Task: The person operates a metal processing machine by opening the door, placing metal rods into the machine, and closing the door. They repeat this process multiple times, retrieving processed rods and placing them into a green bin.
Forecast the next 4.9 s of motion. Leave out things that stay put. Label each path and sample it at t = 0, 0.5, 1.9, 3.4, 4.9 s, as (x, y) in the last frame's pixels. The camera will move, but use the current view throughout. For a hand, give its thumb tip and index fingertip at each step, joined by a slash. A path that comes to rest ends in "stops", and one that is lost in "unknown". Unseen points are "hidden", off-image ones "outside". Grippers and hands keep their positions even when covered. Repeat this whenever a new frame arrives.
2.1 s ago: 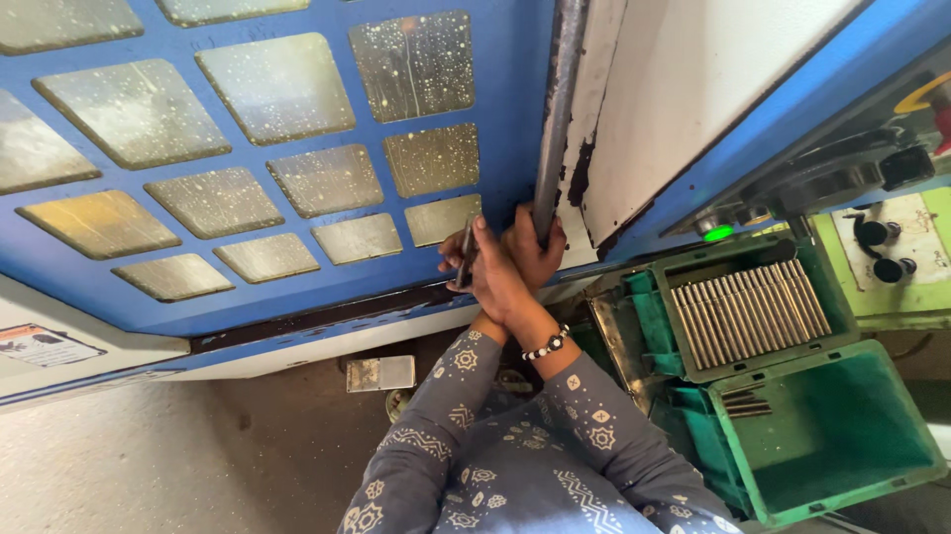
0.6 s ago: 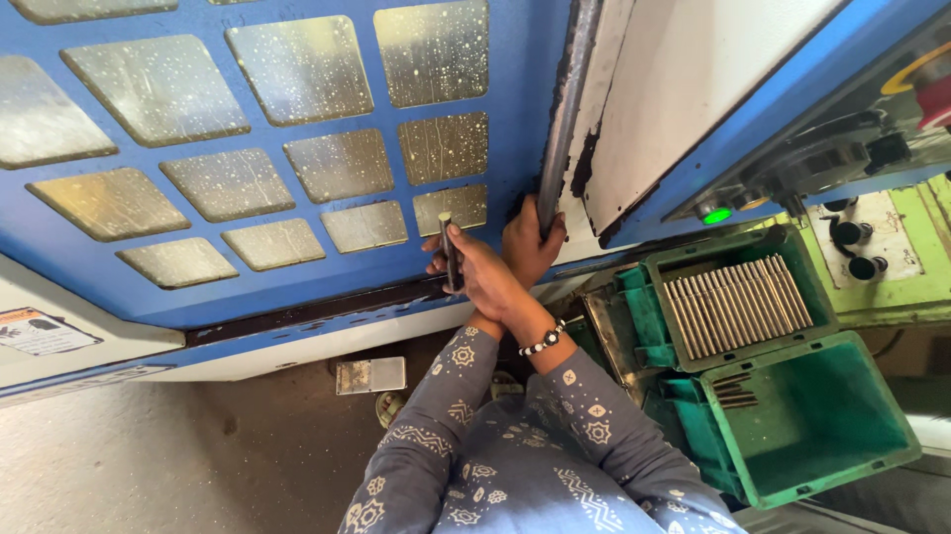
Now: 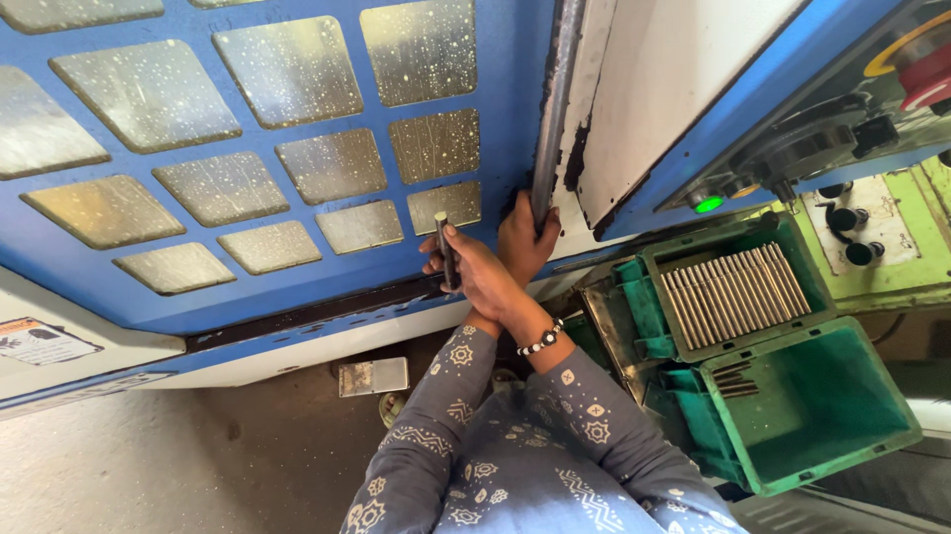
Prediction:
right hand: (452, 227)/(426, 251) (455, 222)/(427, 250) (454, 225)/(435, 263) (429, 245)/(422, 257) (429, 253)/(422, 248)

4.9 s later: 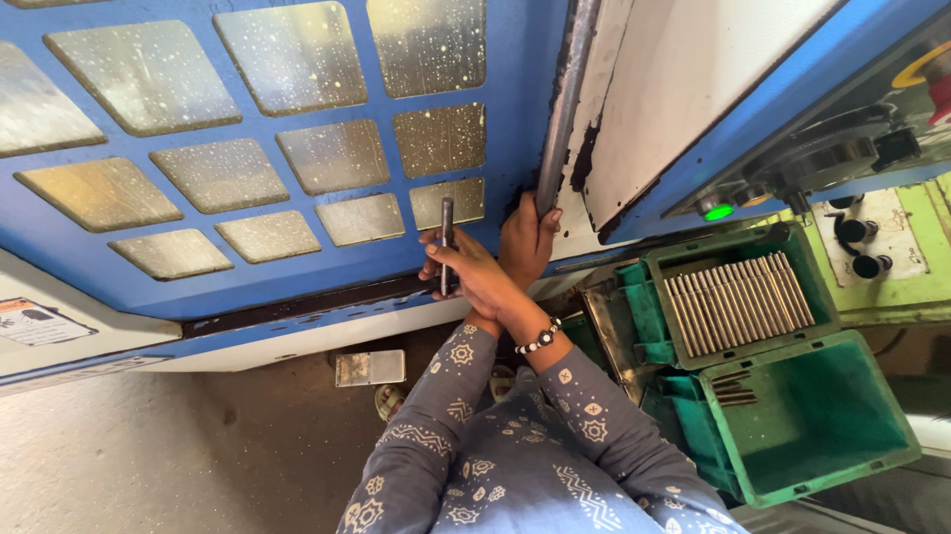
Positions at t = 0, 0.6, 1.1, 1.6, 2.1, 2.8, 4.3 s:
right hand: (430, 248)/(424, 242) (430, 245)/(425, 242) (436, 243)/(435, 224) (434, 244)/(432, 224) (432, 246)/(423, 232) stops

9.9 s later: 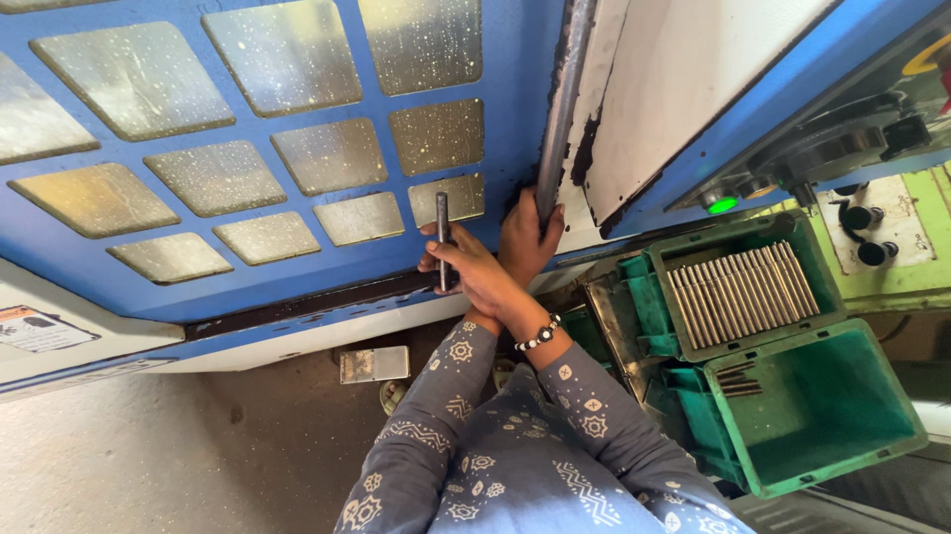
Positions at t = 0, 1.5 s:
metal rod: (443, 242) (455, 265)
right hand: (433, 245)/(424, 234) (446, 273)/(436, 263)

